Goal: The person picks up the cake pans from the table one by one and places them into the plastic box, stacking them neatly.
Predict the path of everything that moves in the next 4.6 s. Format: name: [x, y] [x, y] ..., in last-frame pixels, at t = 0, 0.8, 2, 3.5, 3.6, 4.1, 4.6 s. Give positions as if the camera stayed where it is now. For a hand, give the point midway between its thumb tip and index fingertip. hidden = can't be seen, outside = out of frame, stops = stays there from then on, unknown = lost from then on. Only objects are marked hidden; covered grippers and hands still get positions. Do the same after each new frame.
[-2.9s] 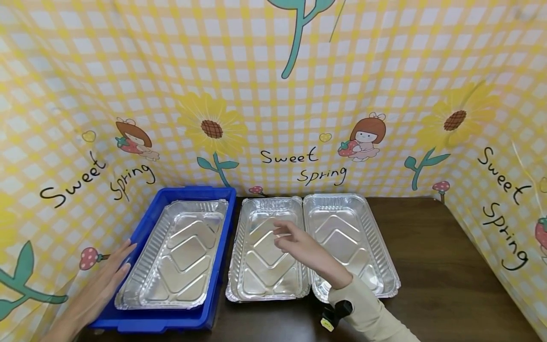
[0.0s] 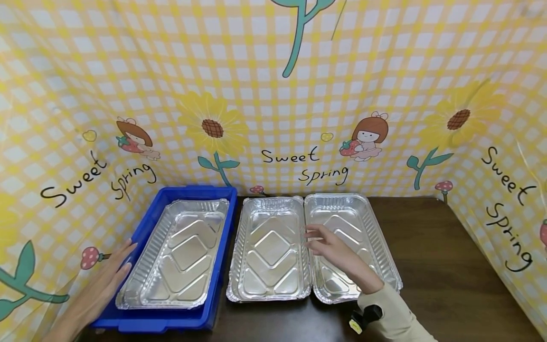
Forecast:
right hand: [297, 235] [308, 236] [322, 236] [338, 237] [339, 238] [343, 237] [348, 237]

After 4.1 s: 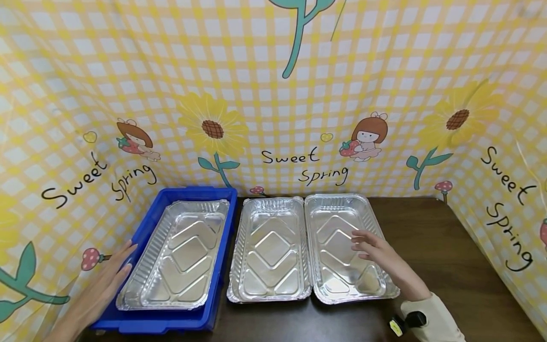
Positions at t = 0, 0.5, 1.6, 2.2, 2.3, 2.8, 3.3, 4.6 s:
right hand: [344, 237] [348, 238] [364, 238] [372, 236] [374, 236] [379, 235] [383, 236] [378, 240]

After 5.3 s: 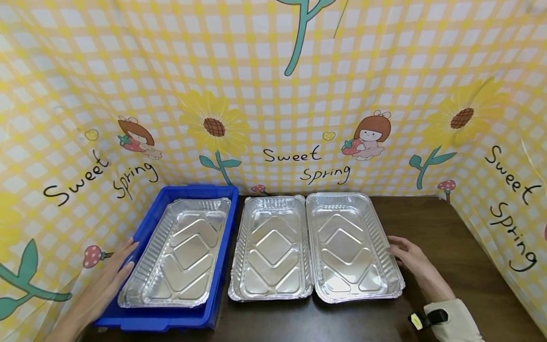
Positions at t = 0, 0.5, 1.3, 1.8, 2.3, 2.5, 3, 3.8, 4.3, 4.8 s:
aluminum foil cake pan: [352, 245] [352, 245] [352, 245] [353, 246] [353, 247] [354, 247] [357, 245] [362, 243] [365, 245] [367, 249]
right hand: [377, 241] [377, 242] [376, 242] [377, 241] [378, 240] [378, 241] [381, 241] [387, 240] [389, 240] [391, 243]

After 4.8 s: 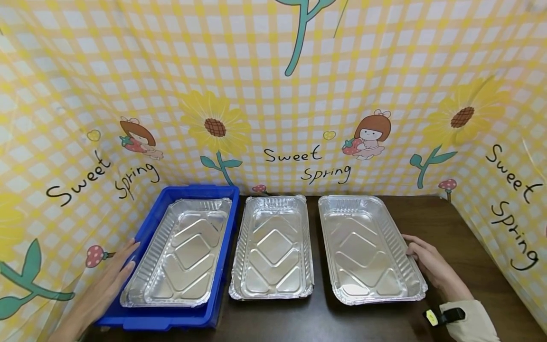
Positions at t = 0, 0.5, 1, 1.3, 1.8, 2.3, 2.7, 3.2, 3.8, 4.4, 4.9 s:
aluminum foil cake pan: [368, 248] [368, 252] [369, 251] [368, 246] [368, 244] [367, 243] [364, 242] [358, 241] [347, 239] [337, 239] [329, 237]
right hand: [392, 243] [389, 246] [390, 245] [392, 243] [390, 241] [390, 240] [389, 238] [385, 237] [376, 236] [365, 235] [359, 231]

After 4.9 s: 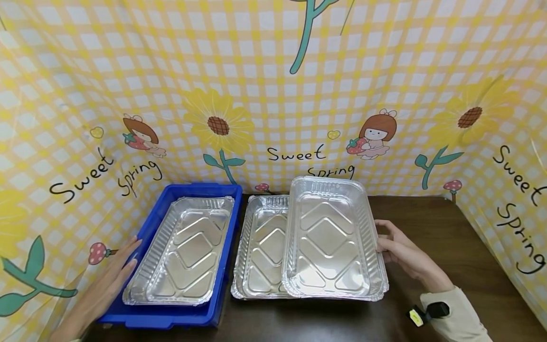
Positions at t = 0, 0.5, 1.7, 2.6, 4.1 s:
aluminum foil cake pan: [332, 237] [323, 236] [280, 232] [240, 226] [203, 228]
right hand: [362, 232] [355, 230] [316, 224] [278, 218] [238, 217]

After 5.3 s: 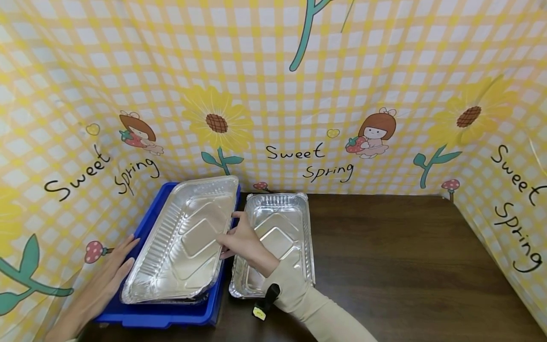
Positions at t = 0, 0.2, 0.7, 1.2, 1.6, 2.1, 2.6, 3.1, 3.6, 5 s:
right hand: [217, 226] [214, 227] [209, 230] [208, 231] [206, 232] [206, 233] [207, 233] [211, 235] [219, 229] [240, 226]

